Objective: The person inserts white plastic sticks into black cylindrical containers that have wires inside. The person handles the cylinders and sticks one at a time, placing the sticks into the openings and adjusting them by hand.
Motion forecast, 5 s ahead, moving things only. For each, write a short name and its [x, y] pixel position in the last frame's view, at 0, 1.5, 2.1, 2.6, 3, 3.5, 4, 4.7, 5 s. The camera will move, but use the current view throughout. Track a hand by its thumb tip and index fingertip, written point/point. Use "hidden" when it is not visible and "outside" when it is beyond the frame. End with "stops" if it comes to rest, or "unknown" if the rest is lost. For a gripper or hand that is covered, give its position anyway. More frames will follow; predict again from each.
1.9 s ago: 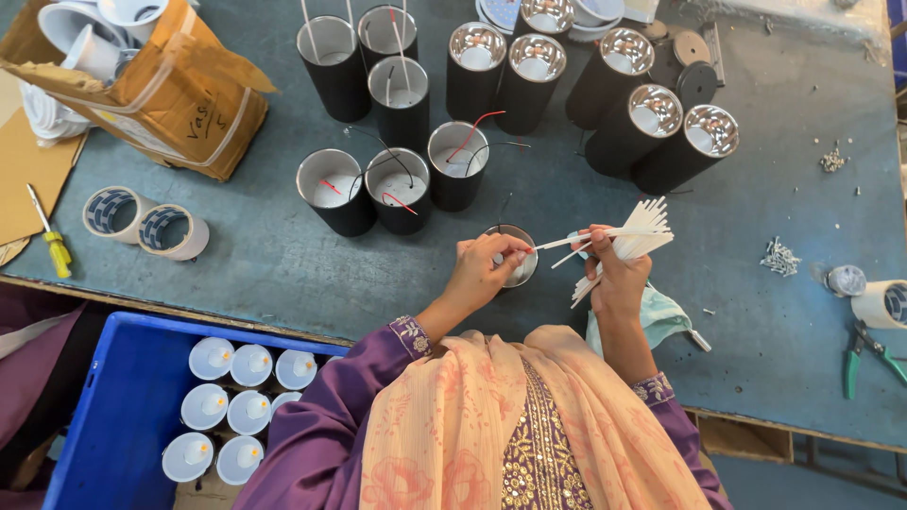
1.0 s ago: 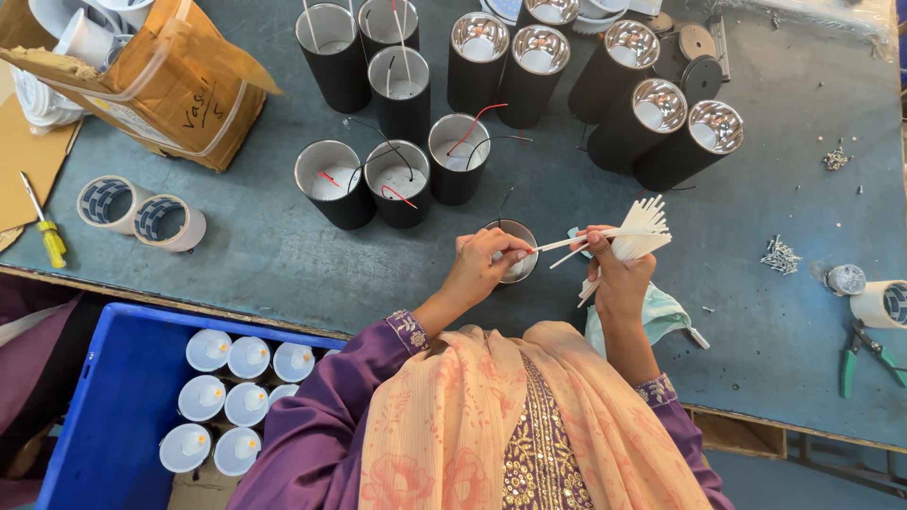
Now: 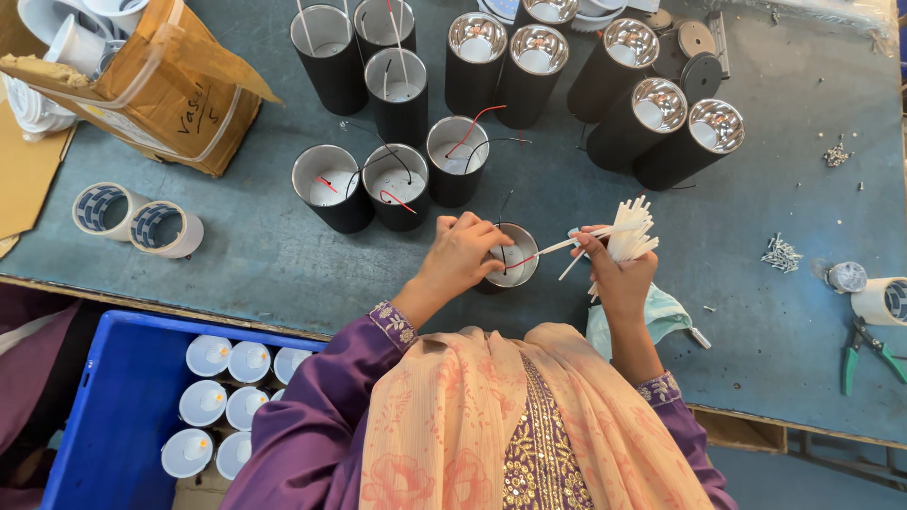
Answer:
bundle of white plastic sticks: [626, 238] [564, 248] [619, 252] [617, 252] [618, 251] [622, 251] [627, 250] [658, 256] [659, 266]
white plastic stick: [570, 242] [531, 246] [523, 230] [514, 250] [529, 252] [525, 264] hidden hidden hidden
white plastic stick: hidden hidden [570, 250] [570, 251] [570, 248] [572, 251] [575, 251] [605, 245] [615, 253]
left hand: [503, 270]/[509, 245] [516, 258]/[515, 252] [507, 236]/[501, 231] [495, 254]/[502, 247] [499, 253]/[502, 249] [505, 258]/[507, 255] [502, 265]/[498, 254] [556, 256]/[557, 253] [549, 269]/[557, 264]
right hand: [584, 233]/[582, 230] [536, 247]/[539, 242] [581, 240]/[580, 239] [581, 242]/[579, 240] [578, 240]/[576, 240] [586, 239]/[585, 240] [588, 242]/[586, 241] [631, 238]/[629, 235] [638, 247]/[634, 245]

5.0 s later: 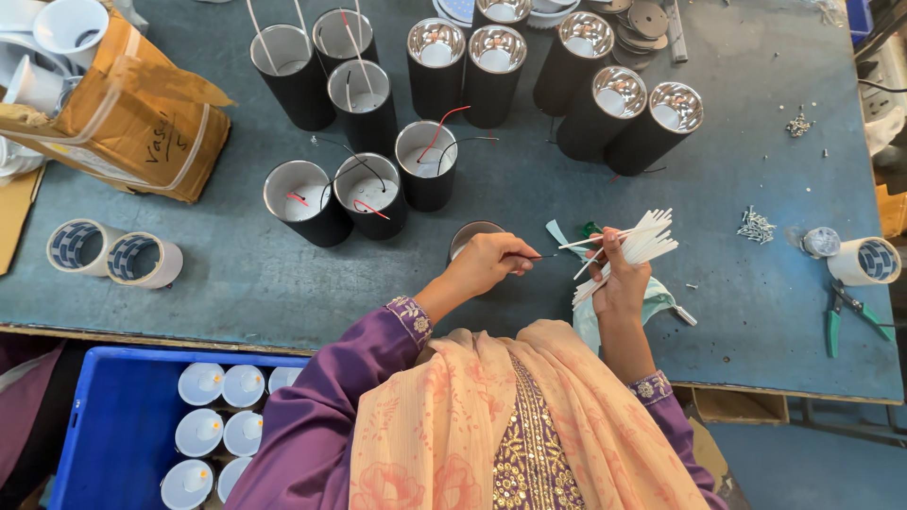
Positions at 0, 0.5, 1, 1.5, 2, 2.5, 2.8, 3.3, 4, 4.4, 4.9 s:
bundle of white plastic sticks: [635, 248] [634, 247] [638, 249] [640, 239] [621, 235] [592, 238] [541, 244] [549, 234] [573, 244] [582, 242] [590, 241]
white plastic stick: [591, 239] [587, 243] [590, 245] [584, 246] [566, 242] [550, 242] [524, 242] [523, 239] [524, 246] [513, 244] hidden
left hand: [528, 262]/[536, 256] [533, 269]/[531, 264] [533, 267]/[533, 261] [535, 261]/[536, 258] [522, 266]/[524, 252] [523, 253]/[522, 239] [516, 257]/[519, 243] [518, 251]/[509, 244] [494, 256]/[496, 254] [499, 265]/[503, 263] [520, 261]/[511, 244]
right hand: [613, 231]/[609, 230] [610, 234]/[606, 232] [613, 236]/[610, 234] [602, 233]/[600, 239] [584, 234]/[582, 236] [556, 238]/[558, 238] [525, 251]/[523, 242] [518, 244]/[517, 243] [542, 244]/[538, 243] [557, 241]/[544, 244] [580, 218]/[561, 228]

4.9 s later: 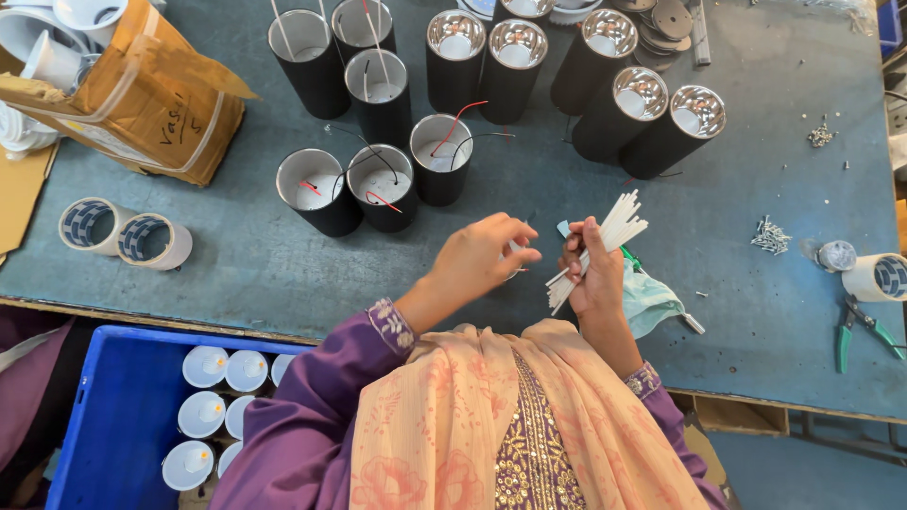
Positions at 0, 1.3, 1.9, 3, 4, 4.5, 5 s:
black cylinder with wires: hidden [491, 211] [285, 100] [312, 88] stops
black cylinder with wires: [441, 159] [441, 159] [441, 159] [478, 265] stops
bundle of white plastic sticks: [602, 244] [653, 256] [642, 240] [645, 253] [595, 244] stops
white plastic stick: hidden [645, 231] [631, 216] [628, 238] [574, 227] stops
left hand: [532, 261]/[523, 243] [469, 250]/[460, 226] [300, 109]/[288, 92] [487, 308]/[482, 298] [506, 229]/[512, 229] stops
right hand: [593, 220]/[574, 230] [630, 241]/[624, 236] [616, 224]/[611, 222] [615, 239]/[611, 237] [570, 223]/[566, 222] stops

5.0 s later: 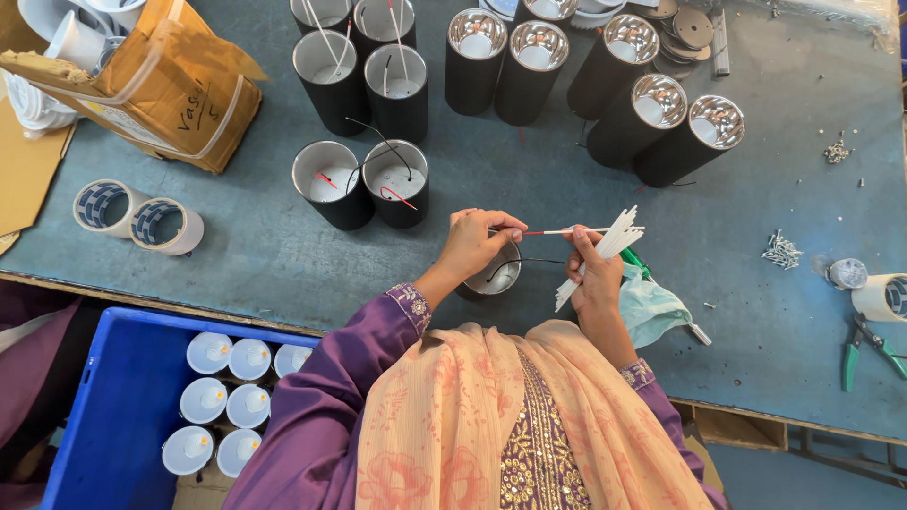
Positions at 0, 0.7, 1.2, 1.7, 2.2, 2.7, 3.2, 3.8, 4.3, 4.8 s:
bundle of white plastic sticks: [608, 246] [599, 229] [582, 233] [527, 241] [546, 238] [556, 244] [542, 244] [537, 231] [532, 241] [521, 240]
white plastic stick: [587, 231] [581, 221] [569, 226] [527, 228] [539, 229] [534, 239] [535, 240] [527, 228] [530, 235] [521, 236]
left hand: [520, 232]/[523, 231] [504, 245]/[501, 234] [510, 253]/[514, 248] [475, 246]/[478, 228] [506, 250]/[497, 243] [495, 258]/[495, 254] [493, 245]/[496, 233] [494, 255]/[504, 231] [491, 251]/[500, 228] [492, 249]/[494, 241]
right hand: [581, 229]/[578, 231] [558, 222]/[559, 220] [543, 236]/[545, 231] [508, 240]/[511, 233] [521, 241]/[523, 226] [528, 245]/[527, 239] [523, 242]/[526, 234] [513, 233]/[519, 229] [509, 244]/[514, 239] [497, 245]/[506, 234]

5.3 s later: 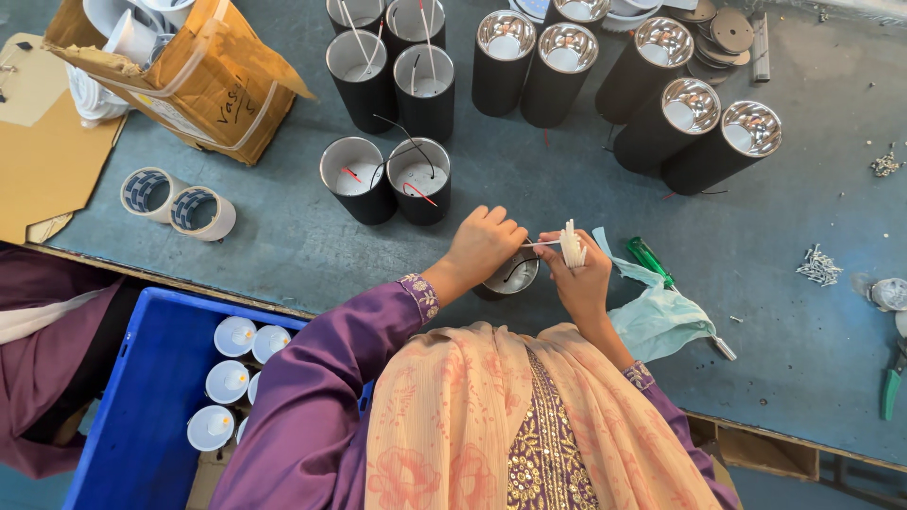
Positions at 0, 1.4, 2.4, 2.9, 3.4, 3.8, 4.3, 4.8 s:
bundle of white plastic sticks: [572, 246] [634, 442] hidden hidden [688, 305] [680, 304] [581, 245] [568, 248]
white plastic stick: [540, 244] [524, 240] [561, 227] [553, 226] [541, 259] [537, 257] [540, 249] [537, 247]
left hand: [513, 244]/[509, 244] [513, 250]/[508, 237] [522, 235]/[526, 229] [521, 240]/[525, 237] [502, 262]/[514, 258] [500, 249]/[503, 246] [502, 254]/[506, 253] [508, 255]/[504, 255]
right hand: [537, 246]/[542, 239] outside unknown

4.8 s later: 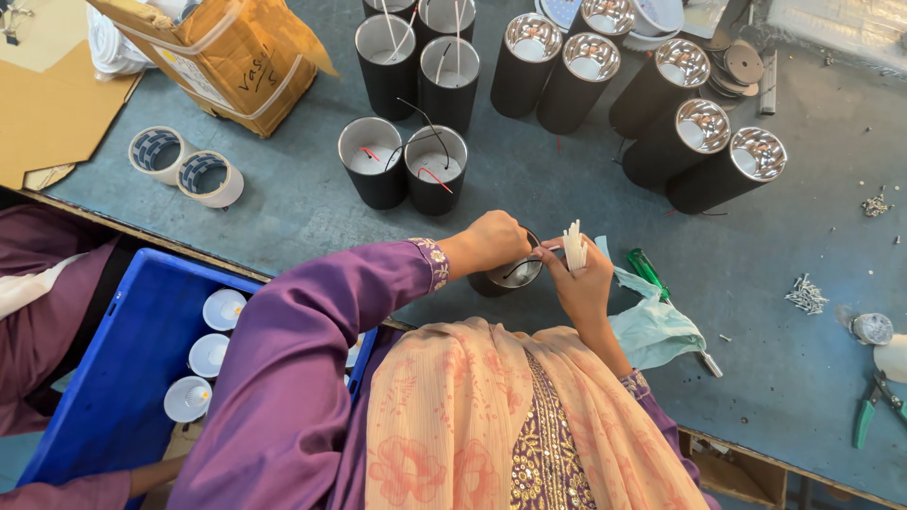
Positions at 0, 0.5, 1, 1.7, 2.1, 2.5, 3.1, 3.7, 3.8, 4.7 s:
bundle of white plastic sticks: [574, 248] [586, 254] [593, 244] [616, 250] [621, 252] [628, 260] [605, 257] [590, 251] [575, 249] [554, 245]
left hand: [512, 253]/[508, 252] [516, 257]/[525, 254] [519, 245]/[520, 239] [512, 255]/[515, 251] [510, 255]/[514, 251] [513, 251]/[518, 244] [519, 259]/[521, 252] [528, 257]/[529, 250] [527, 249]/[527, 247] [512, 237]/[514, 233]
right hand: [539, 250]/[546, 247] [551, 252]/[557, 248] [561, 238]/[565, 235] [582, 243]/[581, 241] [586, 242]/[586, 240] [594, 248]/[592, 248] [576, 250]/[576, 244] [565, 244]/[568, 243] [560, 243]/[566, 241] [548, 241]/[555, 234]

